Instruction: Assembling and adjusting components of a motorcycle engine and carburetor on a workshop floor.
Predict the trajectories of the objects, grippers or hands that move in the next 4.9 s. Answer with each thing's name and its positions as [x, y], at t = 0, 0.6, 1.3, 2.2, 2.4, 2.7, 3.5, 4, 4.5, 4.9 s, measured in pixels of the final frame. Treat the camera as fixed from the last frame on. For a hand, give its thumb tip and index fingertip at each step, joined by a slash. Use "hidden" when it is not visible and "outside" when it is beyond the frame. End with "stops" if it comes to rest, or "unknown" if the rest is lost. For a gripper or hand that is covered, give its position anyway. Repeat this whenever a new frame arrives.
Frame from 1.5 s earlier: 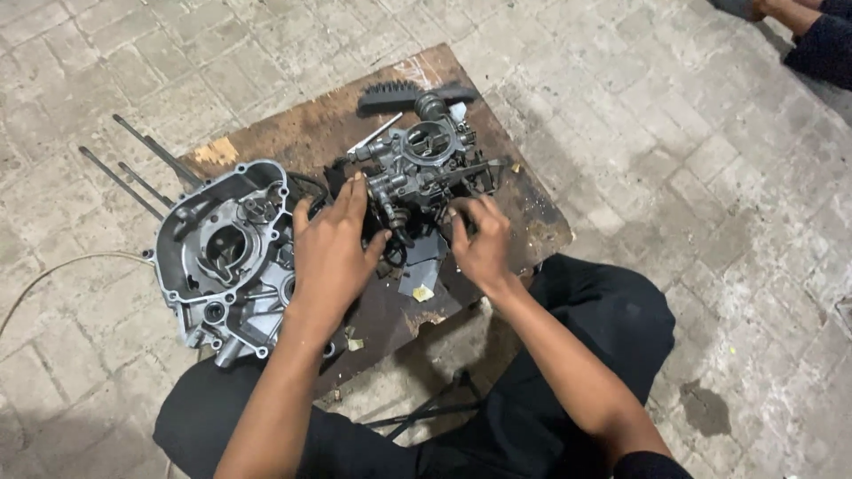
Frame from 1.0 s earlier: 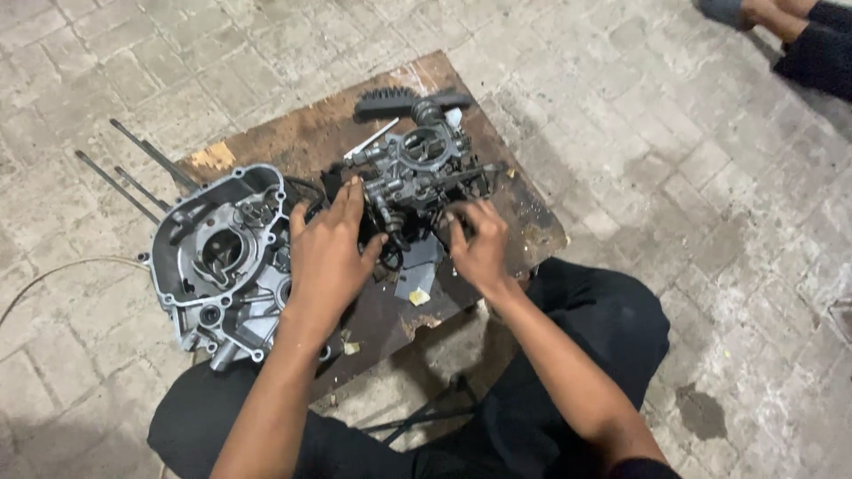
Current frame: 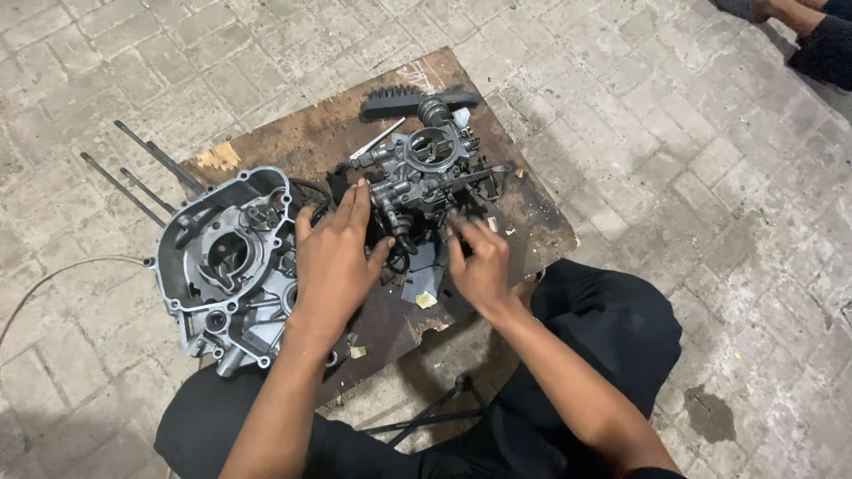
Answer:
right hand: [449, 231]/[446, 224] [456, 222]/[449, 223] [447, 240]/[444, 250] [462, 226]/[454, 220] [463, 222]/[457, 218] [458, 221]/[452, 218] [447, 230]/[448, 225] stops

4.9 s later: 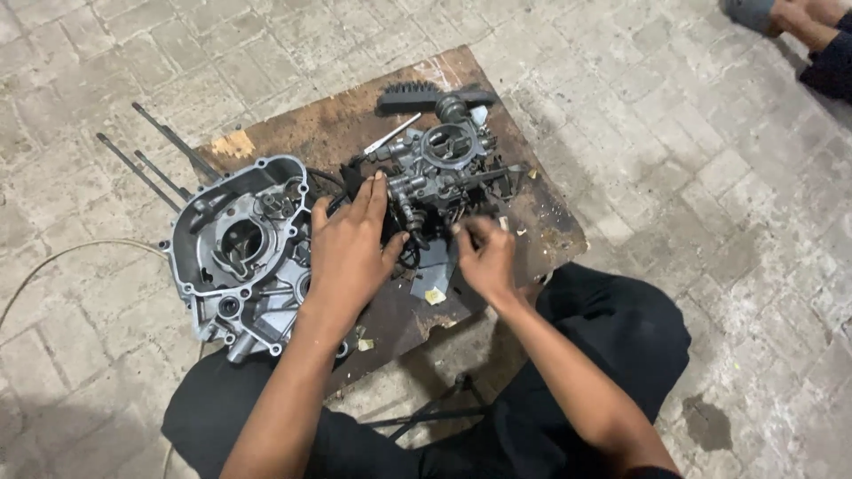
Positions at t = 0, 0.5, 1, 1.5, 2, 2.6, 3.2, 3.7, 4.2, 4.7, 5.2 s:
right hand: [460, 227]/[458, 226] [464, 229]/[463, 224] [455, 238]/[459, 229] [467, 222]/[471, 218] [459, 227]/[460, 224] [464, 221]/[468, 218] [459, 229]/[460, 223] [460, 228]/[461, 225] [460, 229]/[460, 225] [457, 231]/[458, 225] [437, 242]/[437, 235]

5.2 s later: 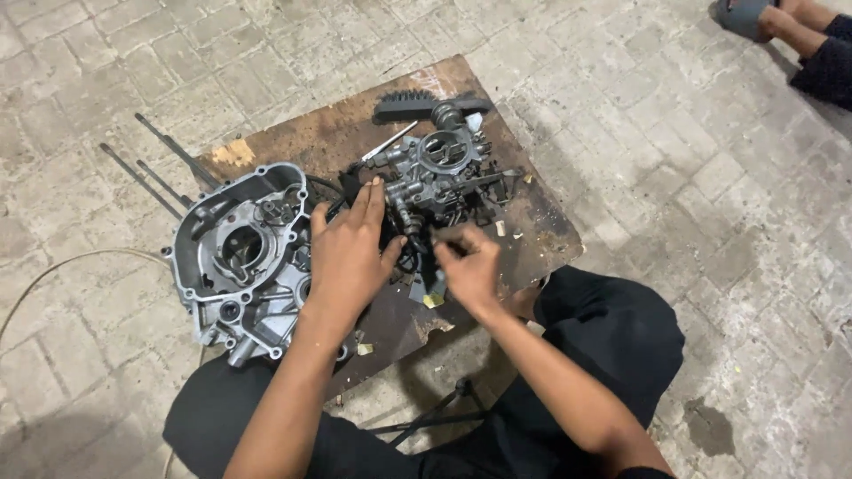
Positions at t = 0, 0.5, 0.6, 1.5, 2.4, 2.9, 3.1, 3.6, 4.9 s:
right hand: [436, 246]/[435, 239] [481, 226]/[482, 216] [483, 217]/[485, 210] [478, 224]/[469, 213] [469, 227]/[458, 220] [467, 224]/[459, 219] [471, 223]/[463, 216] [464, 230]/[457, 224] [463, 223]/[461, 222]

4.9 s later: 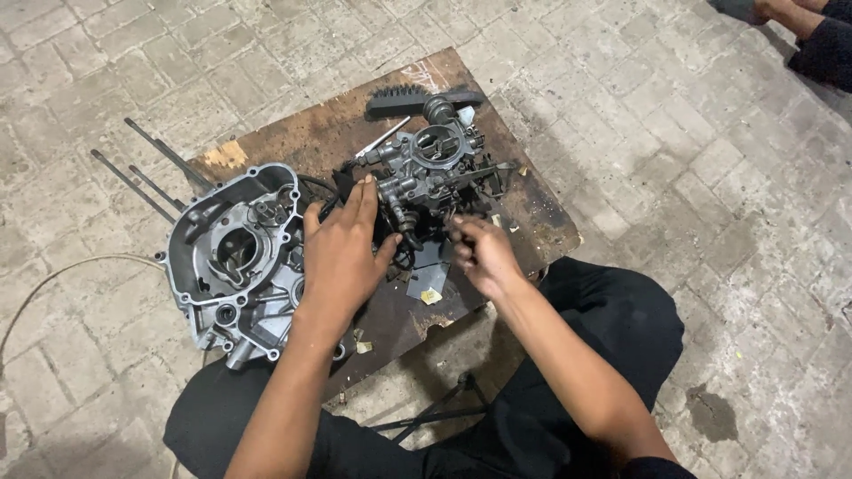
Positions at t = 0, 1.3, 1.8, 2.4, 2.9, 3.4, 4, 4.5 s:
right hand: [458, 220]/[456, 218] [460, 217]/[457, 213] [457, 219]/[454, 216] [454, 221]/[450, 218] [453, 224]/[452, 219] [455, 222]/[452, 214] [463, 226]/[452, 226] [472, 236]/[472, 236]

